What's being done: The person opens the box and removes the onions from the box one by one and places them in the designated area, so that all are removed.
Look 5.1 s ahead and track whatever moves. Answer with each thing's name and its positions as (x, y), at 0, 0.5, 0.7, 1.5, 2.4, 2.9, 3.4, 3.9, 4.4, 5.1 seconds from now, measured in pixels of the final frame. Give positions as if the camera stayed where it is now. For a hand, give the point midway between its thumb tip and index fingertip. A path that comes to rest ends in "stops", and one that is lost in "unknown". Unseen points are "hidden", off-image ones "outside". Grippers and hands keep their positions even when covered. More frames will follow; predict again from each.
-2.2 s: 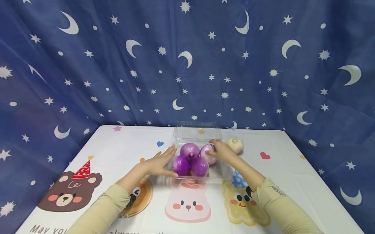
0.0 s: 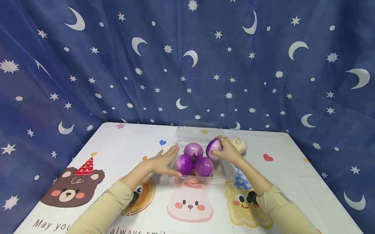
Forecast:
purple onion with pale underside: (214, 150) (219, 148) (221, 149) (230, 149) (239, 149) (246, 147) (253, 148) (257, 144) stops
right hand: (213, 145) (219, 144) (220, 144) (230, 148) (239, 148) (247, 145) (253, 146) (257, 143) stops

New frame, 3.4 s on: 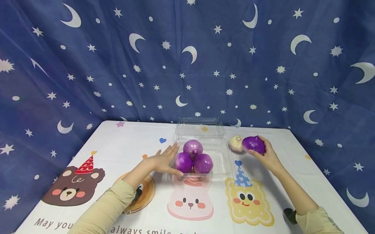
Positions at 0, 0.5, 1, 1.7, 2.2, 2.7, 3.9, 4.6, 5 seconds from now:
right hand: (254, 143) (258, 140) (260, 142) (258, 143) (255, 144) (257, 144) (252, 136) (233, 139) (224, 143)

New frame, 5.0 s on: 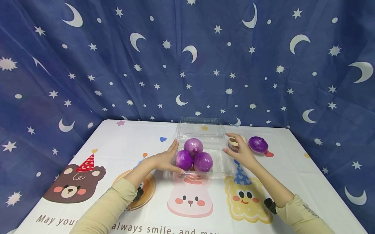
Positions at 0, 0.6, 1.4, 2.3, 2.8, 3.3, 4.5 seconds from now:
purple and white onion: (203, 162) (203, 162) (203, 162) (204, 162) (205, 161) (207, 157) (214, 150)
right hand: (224, 142) (211, 154) (208, 159) (207, 161) (207, 159) (210, 155) (216, 148)

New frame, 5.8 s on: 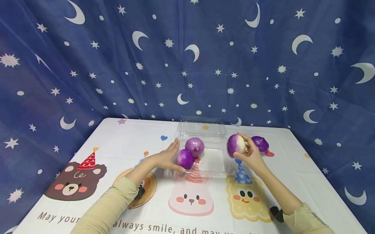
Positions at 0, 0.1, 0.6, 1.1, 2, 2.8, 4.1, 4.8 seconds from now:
purple and white onion: (237, 146) (239, 146) (247, 147) (258, 147) (273, 148) (280, 145) (276, 145) (276, 146)
right hand: (235, 143) (237, 143) (245, 144) (257, 146) (272, 147) (279, 142) (276, 144) (276, 145)

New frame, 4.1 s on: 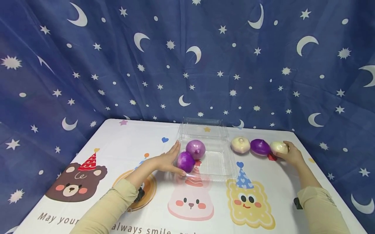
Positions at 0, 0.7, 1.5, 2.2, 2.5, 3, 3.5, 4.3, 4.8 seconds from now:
right hand: (280, 148) (279, 149) (281, 148) (279, 143) (274, 141) (256, 137) (236, 138) (221, 135) (211, 141)

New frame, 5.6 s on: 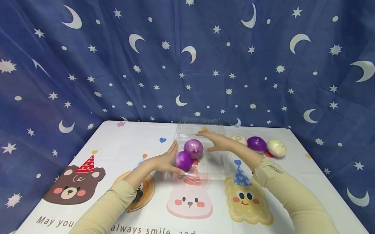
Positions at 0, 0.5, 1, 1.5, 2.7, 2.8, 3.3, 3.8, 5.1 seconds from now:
light purple onion: (193, 149) (193, 149) (193, 149) (194, 149) (196, 147) (196, 147) (198, 147) (201, 149) (219, 148)
right hand: (201, 143) (196, 145) (196, 146) (194, 148) (194, 147) (194, 147) (197, 147) (200, 149) (219, 146)

